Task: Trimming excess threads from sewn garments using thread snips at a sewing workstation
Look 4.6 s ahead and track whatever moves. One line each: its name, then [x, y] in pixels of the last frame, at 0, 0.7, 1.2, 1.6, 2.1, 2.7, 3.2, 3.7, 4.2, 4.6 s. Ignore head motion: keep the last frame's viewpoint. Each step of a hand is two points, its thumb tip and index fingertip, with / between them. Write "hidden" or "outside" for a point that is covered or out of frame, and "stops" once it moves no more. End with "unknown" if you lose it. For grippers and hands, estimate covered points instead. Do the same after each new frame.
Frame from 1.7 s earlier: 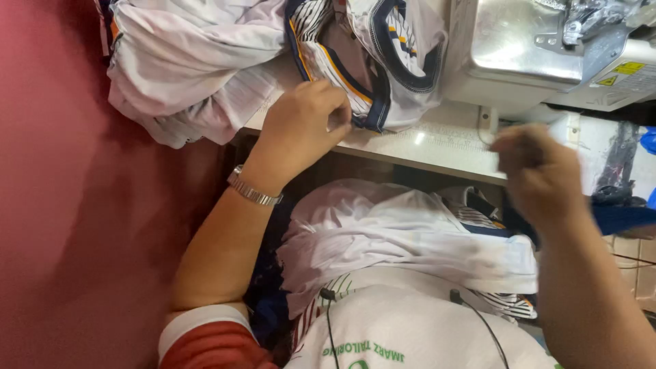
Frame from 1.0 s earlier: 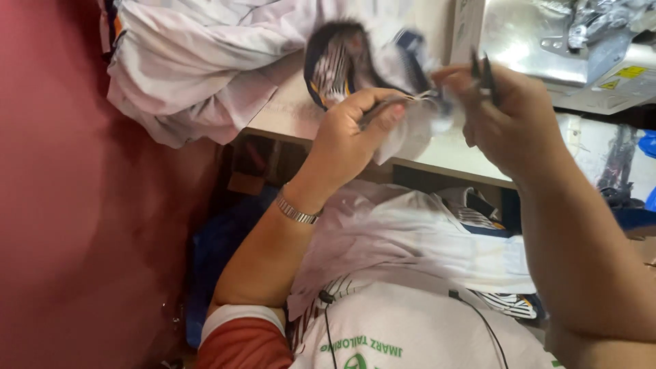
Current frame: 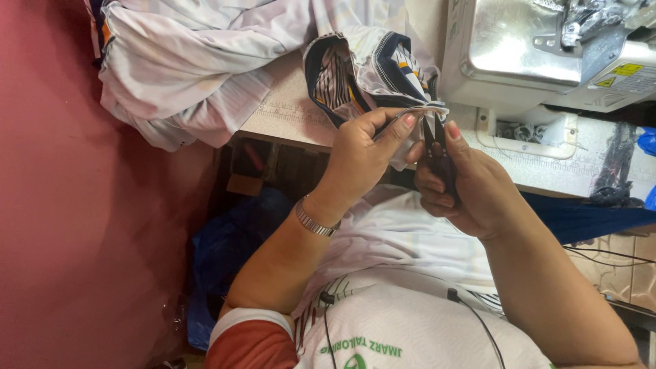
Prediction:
thread snips with purple grip: [439, 156] [440, 154] [439, 154] [443, 153] [451, 117] [573, 97] [589, 133] [586, 133] [593, 121] [592, 125]
white jersey with navy trim: [373, 72] [371, 72] [370, 74] [371, 73] [354, 68] [431, 106] [410, 68] [432, 58] [436, 47] [441, 39]
left hand: [409, 120]/[416, 119] [416, 130]/[418, 123] [417, 131]/[418, 121] [424, 126]/[423, 118] [375, 128]/[372, 129] [505, 61]/[504, 62] [564, 20]/[574, 48] [566, 106]/[580, 70] [561, 89]/[574, 56] [560, 88]/[579, 55]
right hand: [451, 127]/[412, 158] [455, 127]/[419, 159] [452, 128]/[422, 162] [456, 127]/[422, 164] [408, 160]/[413, 130] [519, 102]/[519, 88] [557, 115]/[553, 135] [558, 118]/[544, 122] [557, 107]/[568, 104] [557, 109]/[568, 109]

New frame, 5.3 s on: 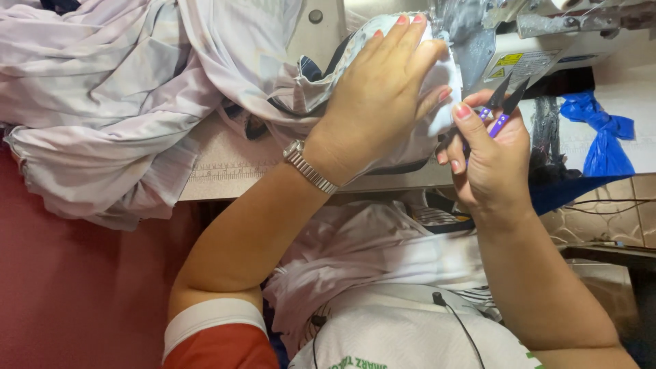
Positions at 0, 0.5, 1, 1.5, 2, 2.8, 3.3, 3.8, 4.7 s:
thread snips with purple grip: [497, 116] [510, 101] [493, 95] [470, 193] [483, 192] [466, 108] [473, 154] [479, 199] [479, 187]
white jersey with navy trim: [323, 82] [343, 72] [350, 84] [352, 95] [352, 95] [348, 88] [342, 95] [349, 89] [334, 79]
left hand: [448, 91]/[437, 49] [397, 122]/[361, 115] [384, 152]/[356, 71] [439, 166]/[383, 143] [443, 161]/[434, 166] [311, 176]/[316, 128] [403, 164]/[326, 47] [427, 149]/[430, 159] [356, 143]/[360, 127]
right hand: [458, 106]/[469, 105] [457, 113]/[460, 93] [457, 101]/[444, 76] [449, 177]/[441, 164] [470, 171]/[458, 171] [438, 90]/[433, 93] [402, 139]/[403, 122] [461, 184]/[453, 177] [416, 95]/[420, 80]

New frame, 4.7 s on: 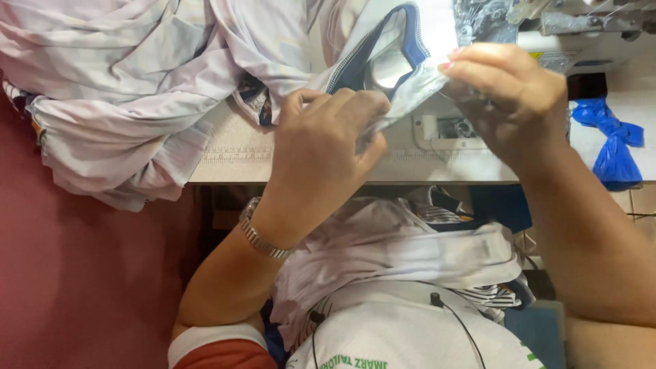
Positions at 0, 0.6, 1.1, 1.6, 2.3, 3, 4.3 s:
thread snips with purple grip: [497, 177] [497, 171] [502, 109] [507, 45] [506, 75] [498, 201] hidden
white jersey with navy trim: [364, 62] [375, 68] [344, 57] [348, 46] [365, 49] [377, 79] [353, 59]
left hand: [380, 126]/[387, 108] [456, 119]/[451, 135] [454, 87]/[444, 88] [248, 7]/outside [355, 101]/[369, 75] [464, 141]/[482, 132] [439, 77]/[443, 94]
right hand: [442, 83]/[447, 68] [485, 151]/[477, 156] [472, 101]/[474, 103] [474, 46]/[486, 45] [467, 73]/[470, 69] [481, 177]/[469, 167] [472, 97]/[468, 97]

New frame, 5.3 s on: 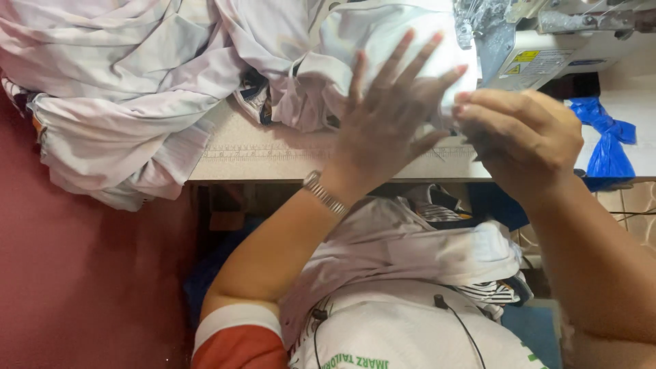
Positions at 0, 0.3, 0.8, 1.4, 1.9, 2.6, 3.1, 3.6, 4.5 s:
thread snips with purple grip: hidden [487, 165] [493, 96] [492, 134] [492, 164] [499, 107] [499, 60] [500, 59] [490, 189]
white jersey with navy trim: [348, 51] [373, 62] [367, 44] [368, 35] [374, 60] [361, 43] [402, 15] [401, 16] [371, 75]
left hand: [460, 127]/[462, 70] [443, 112]/[433, 137] [386, 59]/[388, 50] [423, 108]/[385, 62] [441, 114]/[433, 130] [434, 85]/[433, 77] [353, 15]/outside [343, 12]/outside [449, 131]/[466, 121]
right hand: [459, 122]/[457, 119] [470, 148]/[465, 146] [466, 72]/[462, 76] [443, 89]/[440, 86] [476, 143]/[469, 140] [466, 85]/[467, 85] [463, 51]/[475, 51] [465, 54]/[475, 55] [484, 163]/[465, 157]

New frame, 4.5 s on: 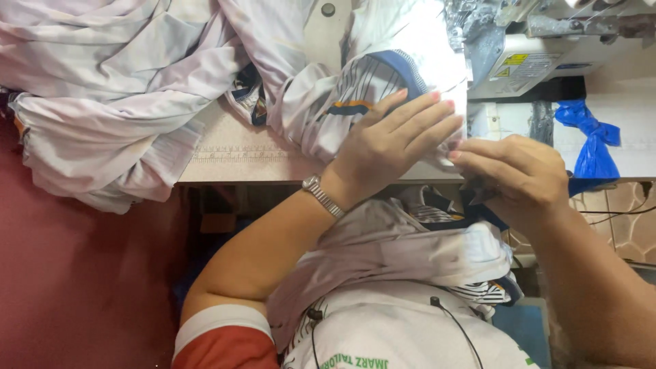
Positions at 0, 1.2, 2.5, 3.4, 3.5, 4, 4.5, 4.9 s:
thread snips with purple grip: [482, 191] [476, 94] [478, 157] [455, 140] [452, 138] [440, 129] [462, 166] [484, 188]
white jersey with navy trim: [364, 77] [362, 73] [372, 47] [364, 50] [365, 49] [368, 68] [352, 64] [368, 75]
left hand: [442, 133]/[458, 124] [347, 141]/[351, 109] [412, 125]/[404, 109] [436, 103]/[433, 96] [416, 110]/[421, 73] [327, 85]/[324, 49] [438, 137]/[452, 93] [441, 150]/[451, 145]
right hand: [475, 165]/[457, 159] [447, 80]/[446, 79] [453, 133]/[452, 124] [458, 100]/[455, 101] [456, 89]/[453, 87] [434, 85]/[413, 94] [443, 136]/[441, 133] [477, 162]/[460, 151]

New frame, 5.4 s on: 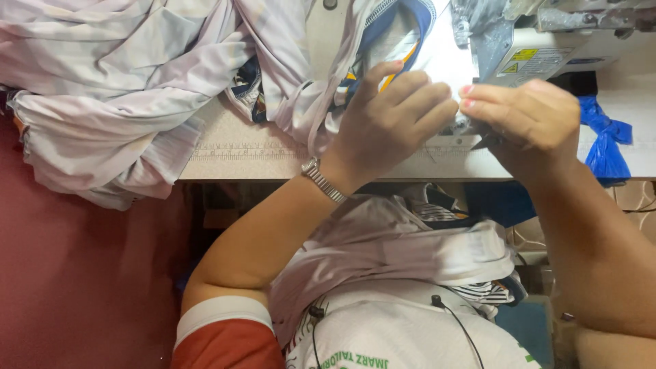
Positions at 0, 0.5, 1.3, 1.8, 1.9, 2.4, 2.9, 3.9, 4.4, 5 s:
thread snips with purple grip: [490, 139] [498, 116] [514, 101] [534, 112] [539, 112] [464, 48] [495, 36] hidden hidden [518, 204]
white jersey with navy trim: [359, 56] [347, 51] [331, 54] [327, 51] [324, 51] [298, 44] [248, 82] [431, 258] [380, 260] [380, 260]
white jersey with navy trim: [108, 100] [108, 100] [108, 100] [108, 100] [108, 100] [108, 100] [108, 100] [108, 100] [133, 92] [302, 183]
left hand: [453, 97]/[447, 108] [446, 83]/[443, 95] [438, 69]/[440, 67] [436, 46]/[433, 42] [424, 27]/[421, 25] [382, 41]/[393, 32] [149, 84]/[116, 78] [363, 194]/[361, 176] [86, 131]/[35, 119] [384, 220]/[374, 181]
right hand: [465, 119]/[461, 107] [470, 101]/[468, 82] [496, 66]/[493, 69] [514, 80]/[517, 69] [509, 88]/[518, 72] [448, 55]/[461, 18] [479, 38]/outside [513, 232]/[496, 209] unknown

